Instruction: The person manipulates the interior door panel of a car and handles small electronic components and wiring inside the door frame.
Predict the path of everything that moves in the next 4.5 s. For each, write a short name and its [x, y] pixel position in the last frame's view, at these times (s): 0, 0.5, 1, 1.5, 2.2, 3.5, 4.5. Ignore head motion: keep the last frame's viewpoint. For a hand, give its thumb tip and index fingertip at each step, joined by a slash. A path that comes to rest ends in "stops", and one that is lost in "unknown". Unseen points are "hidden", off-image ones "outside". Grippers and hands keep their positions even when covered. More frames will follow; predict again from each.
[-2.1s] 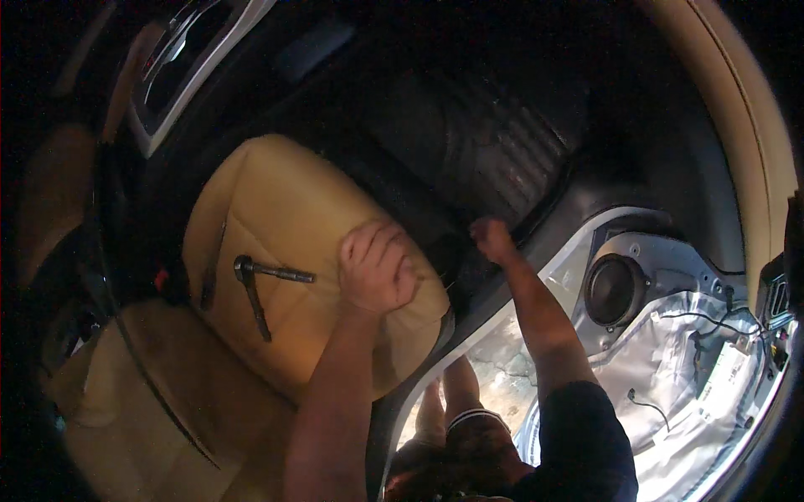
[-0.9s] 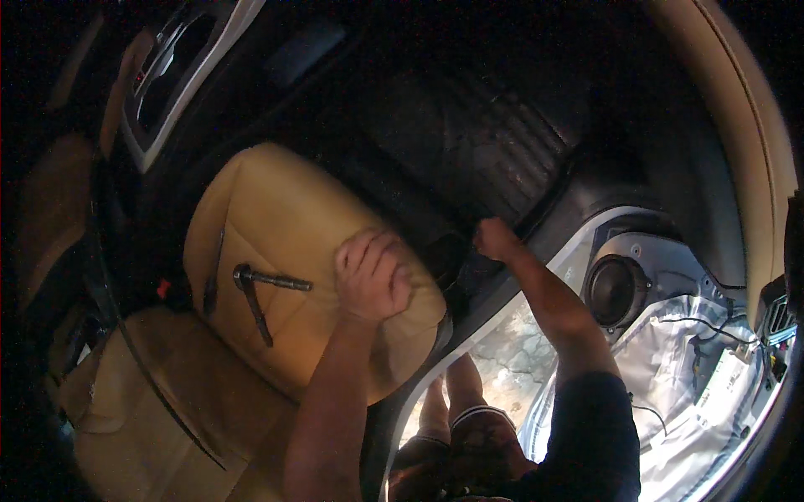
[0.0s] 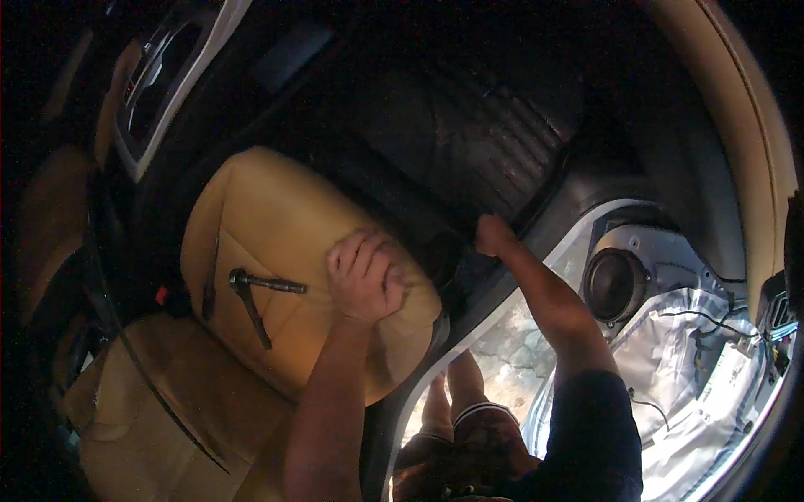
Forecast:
left hand: [394, 271]/[389, 252] [395, 271]/[390, 246] [399, 275]/[394, 254] [404, 271]/[400, 255] [276, 167]/[268, 160] [268, 181]/[271, 170] [296, 177]/[279, 162]
right hand: [479, 241]/[486, 238] [473, 244]/[480, 239] [474, 248]/[480, 247] [480, 248]/[484, 245] [485, 212]/[493, 210] [519, 171]/[541, 156] [462, 285]/[470, 255]

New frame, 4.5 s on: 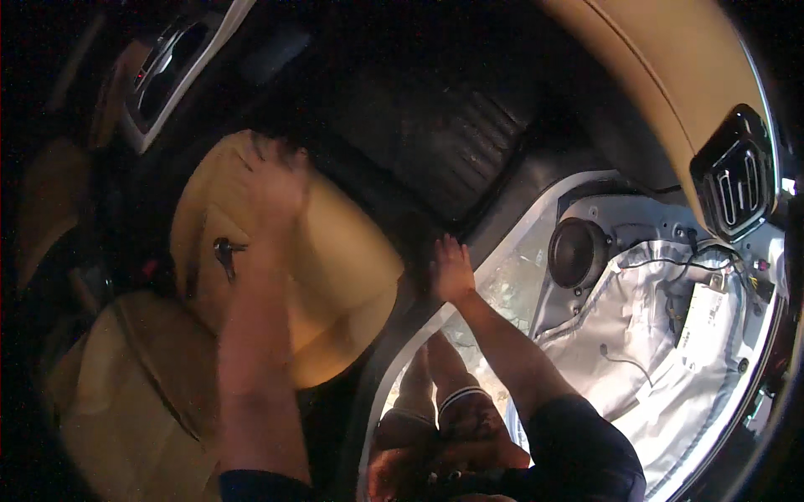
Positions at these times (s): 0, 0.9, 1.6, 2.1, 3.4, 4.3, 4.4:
left hand: [285, 148]/[271, 137] [308, 154]/[297, 140] [298, 162]/[284, 145] [299, 159]/[286, 145] [301, 160]/[279, 144] [319, 158]/[301, 144] [320, 156]/[301, 144]
right hand: [435, 265]/[443, 236] [446, 207]/[447, 198] [460, 234]/[456, 222] [463, 229]/[465, 225] [532, 265]/[530, 257] [479, 245]/[474, 231] [479, 238]/[473, 227]

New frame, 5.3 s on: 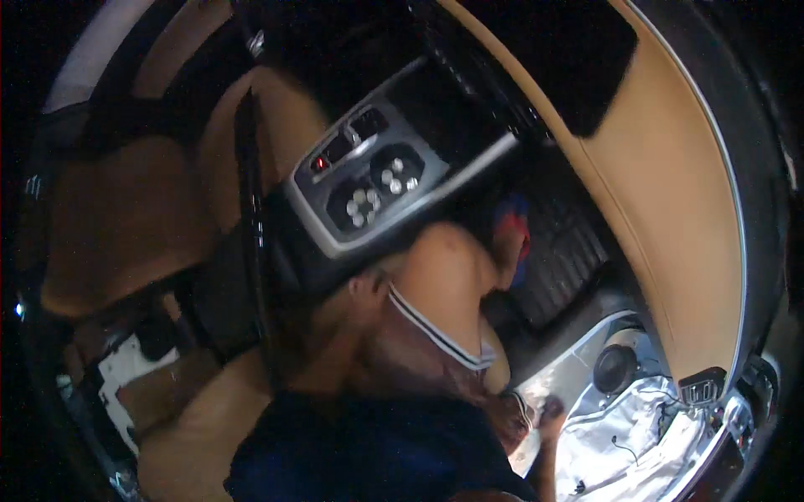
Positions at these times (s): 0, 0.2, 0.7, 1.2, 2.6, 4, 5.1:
left hand: [386, 302]/[386, 284] [409, 296]/[408, 273] [417, 304]/[424, 282] [416, 290]/[421, 269] [371, 233]/[369, 223] [504, 247]/[503, 226] [480, 228]/[475, 221]
right hand: [546, 403]/[547, 399] [517, 407]/[523, 399] [513, 348]/[509, 344] [494, 327]/[485, 328] [559, 429]/[580, 414] [518, 405]/[523, 405] [519, 424]/[524, 429]

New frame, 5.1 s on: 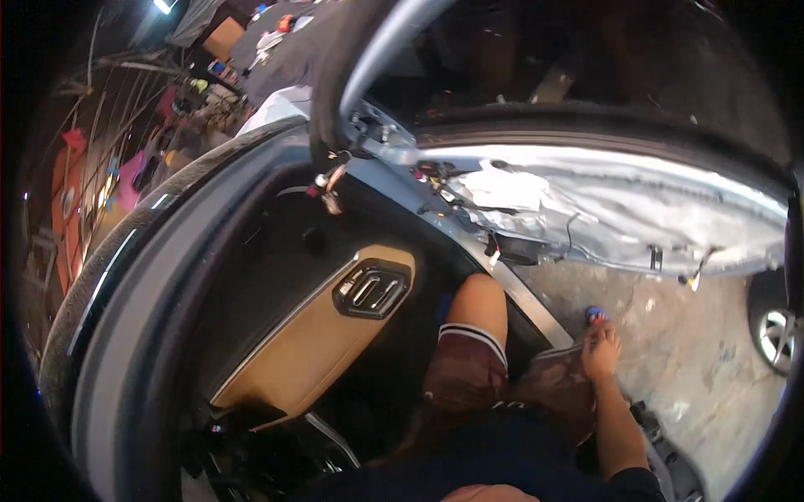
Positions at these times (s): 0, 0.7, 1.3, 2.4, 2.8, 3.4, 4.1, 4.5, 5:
car door with exposed inner panel and white plastic liner: [597, 201] [597, 201] [597, 201] [647, 191] [633, 184] [628, 183] [638, 175] [637, 172] [647, 175]
left hand: [405, 398]/[407, 396] [404, 373]/[418, 373] [448, 347]/[444, 336] [432, 199]/[408, 157] [335, 182]/[296, 150] [376, 157]/[362, 138] [397, 153]/[392, 137] [382, 140]/[383, 126] [376, 149]/[369, 138]
right hand: [590, 341]/[602, 327] [595, 355]/[605, 349] outside [412, 249]/[405, 219] [383, 195]/[385, 170] [375, 166]/[389, 148] [391, 148]/[399, 127] [385, 151]/[410, 134] [397, 145]/[418, 132]

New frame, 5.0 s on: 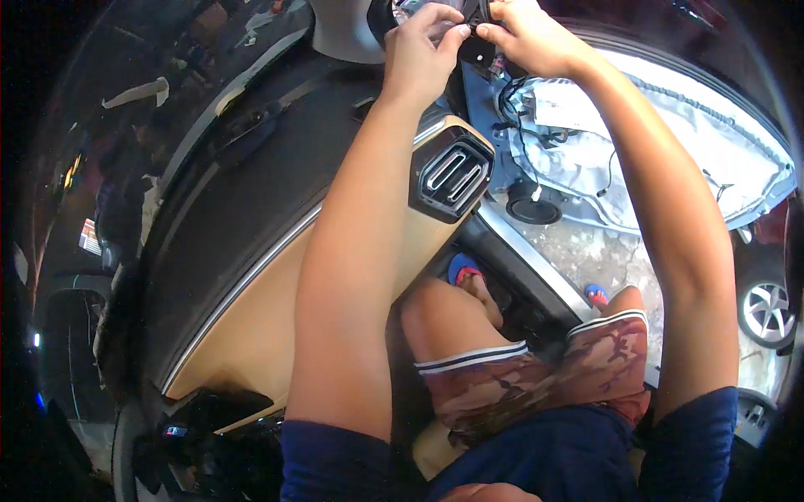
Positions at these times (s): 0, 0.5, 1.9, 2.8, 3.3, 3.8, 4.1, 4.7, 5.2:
car door with exposed inner panel and white plastic liner: [660, 132] [658, 128] [626, 126] [640, 134] [645, 106] [638, 102] stops
left hand: [466, 26]/[459, 16] [471, 25]/[458, 26] [475, 69]/[462, 65] [501, 216]/[492, 182] [488, 70]/[472, 28] [490, 68]/[478, 29] [487, 69]/[482, 35] [479, 61]/[465, 47] [465, 47]/[460, 44]
right hand: [486, 30]/[503, 28] [482, 28]/[498, 26] [488, 30]/[514, 27] [506, 45]/[519, 27] [495, 50]/[505, 51] [499, 65]/[502, 50] [499, 68]/[508, 64] [492, 63]/[509, 57] [478, 52]/[500, 51]

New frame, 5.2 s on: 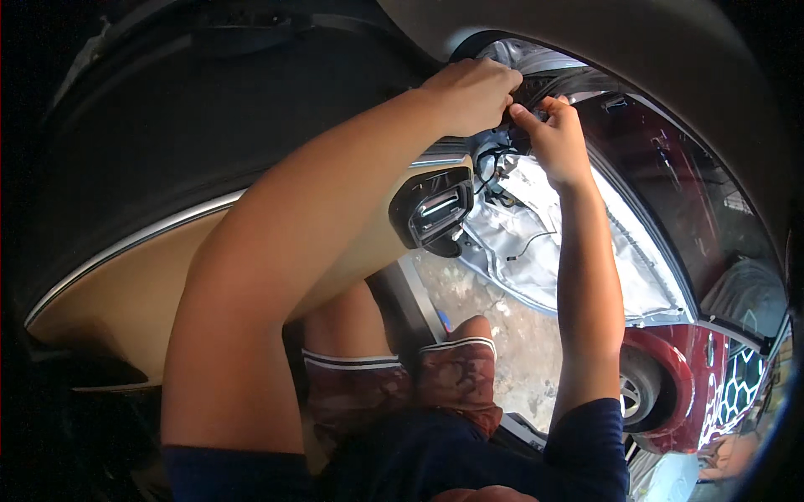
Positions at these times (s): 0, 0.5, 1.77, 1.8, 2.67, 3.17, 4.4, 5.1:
car door with exposed inner panel and white plastic liner: [601, 232] [603, 233] [606, 235] [606, 235] [587, 232] [580, 233] hidden [561, 236]
left hand: [508, 101]/[503, 92] [504, 97]/[492, 90] [510, 111]/[507, 97] [509, 111]/[505, 97] [521, 88]/[505, 87] [506, 81]/[493, 78] [305, 360]/[303, 357] [285, 373]/[283, 368]
right hand: [510, 110]/[523, 118] [511, 94]/[525, 121] [518, 111]/[526, 120] [517, 110]/[526, 121] [525, 89]/[513, 97] [517, 83]/[507, 106] unknown

